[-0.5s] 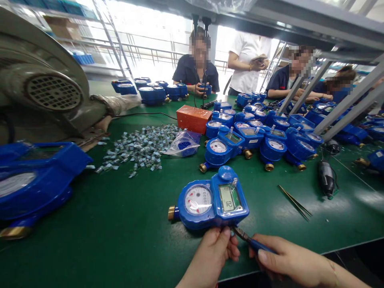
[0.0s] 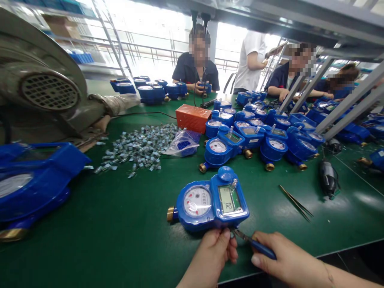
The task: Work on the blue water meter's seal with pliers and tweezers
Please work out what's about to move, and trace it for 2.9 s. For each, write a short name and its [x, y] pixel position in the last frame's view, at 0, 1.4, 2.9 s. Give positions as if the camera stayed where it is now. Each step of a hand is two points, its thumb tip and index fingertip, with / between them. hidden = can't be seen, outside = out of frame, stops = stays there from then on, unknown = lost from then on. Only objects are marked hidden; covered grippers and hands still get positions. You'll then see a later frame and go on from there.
blue-handled cutting pliers: [254, 244] [253, 249] [254, 212]
right hand: [253, 261]/[261, 262] [254, 267]/[255, 270] [240, 216]/[242, 198]

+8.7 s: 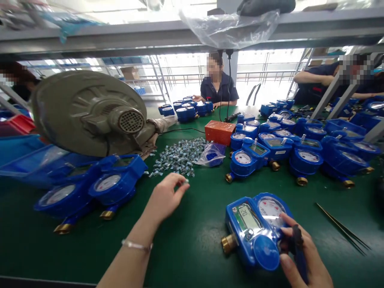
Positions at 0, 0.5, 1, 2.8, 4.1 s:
blue water meter: [258, 226] [260, 218] hidden [258, 203] [258, 203]
blue-handled cutting pliers: [299, 250] [300, 215] [297, 212] [296, 215] [296, 215]
brass-colored tweezers: [342, 228] [342, 228] [342, 228] [344, 261] [302, 263]
left hand: [188, 187]/[188, 184] [231, 227]/[219, 198] unknown
right hand: [283, 255]/[283, 235] [293, 224]/[300, 208] [288, 217]/[293, 201] [331, 256]/[325, 255] [283, 252]/[277, 245]

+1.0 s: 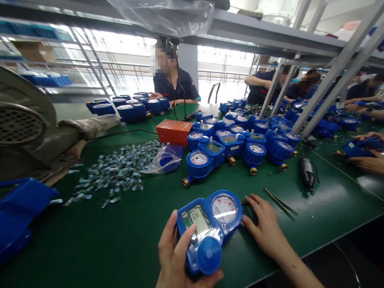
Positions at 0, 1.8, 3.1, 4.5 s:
brass-colored tweezers: [281, 204] [283, 252] [249, 273] [243, 263]
right hand: [244, 217]/[247, 200] [274, 250]/[270, 250] [236, 264]/[229, 261] [232, 262]/[223, 264]

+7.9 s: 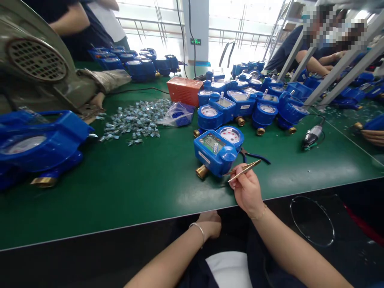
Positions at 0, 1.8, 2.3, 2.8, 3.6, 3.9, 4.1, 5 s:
blue water meter: [218, 150] [210, 146] [194, 154] [193, 157] stops
brass-colored tweezers: [245, 171] [243, 124] [233, 151] [224, 152] [223, 151] [215, 149] [211, 145] [209, 141]
left hand: [230, 226]/[225, 224] [230, 170]/[229, 166] [208, 172]/[210, 178] [202, 169]/[211, 180] [201, 168]/[212, 181] [201, 169]/[213, 182] stops
right hand: [238, 169]/[236, 173] [241, 120]/[234, 124] [225, 151]/[220, 153] [216, 155]/[210, 154] [214, 155]/[209, 156] [208, 152]/[204, 157] [205, 148]/[201, 153] [204, 146]/[200, 151]

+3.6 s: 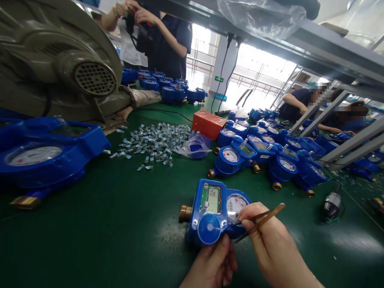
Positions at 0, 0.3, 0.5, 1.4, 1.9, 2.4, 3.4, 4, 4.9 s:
brass-colored tweezers: [260, 222] [255, 221] [251, 214] [246, 205] [271, 239] [271, 242] [249, 227] [245, 210] [249, 204]
left hand: [227, 234]/[234, 254] [227, 235]/[235, 256] [226, 235]/[234, 257] [226, 235]/[235, 260] [226, 234]/[236, 255] [226, 238]/[237, 267] [228, 235]/[236, 256] [232, 240]/[245, 259] [234, 240]/[246, 245]
right hand: [248, 223]/[242, 223] [246, 222]/[240, 228] [243, 216]/[238, 222] [240, 209]/[233, 214] [249, 232]/[240, 234] [247, 233]/[241, 234] [242, 224]/[238, 235] [240, 213]/[236, 223] [241, 207]/[240, 216]

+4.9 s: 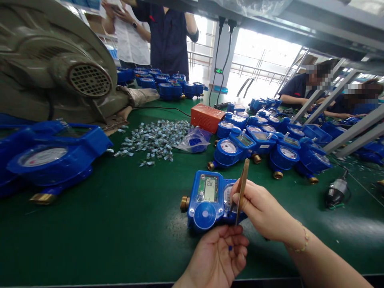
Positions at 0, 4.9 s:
brass-colored tweezers: [242, 192] [266, 226]
right hand: [234, 196]/[234, 204] [253, 228]/[244, 232]

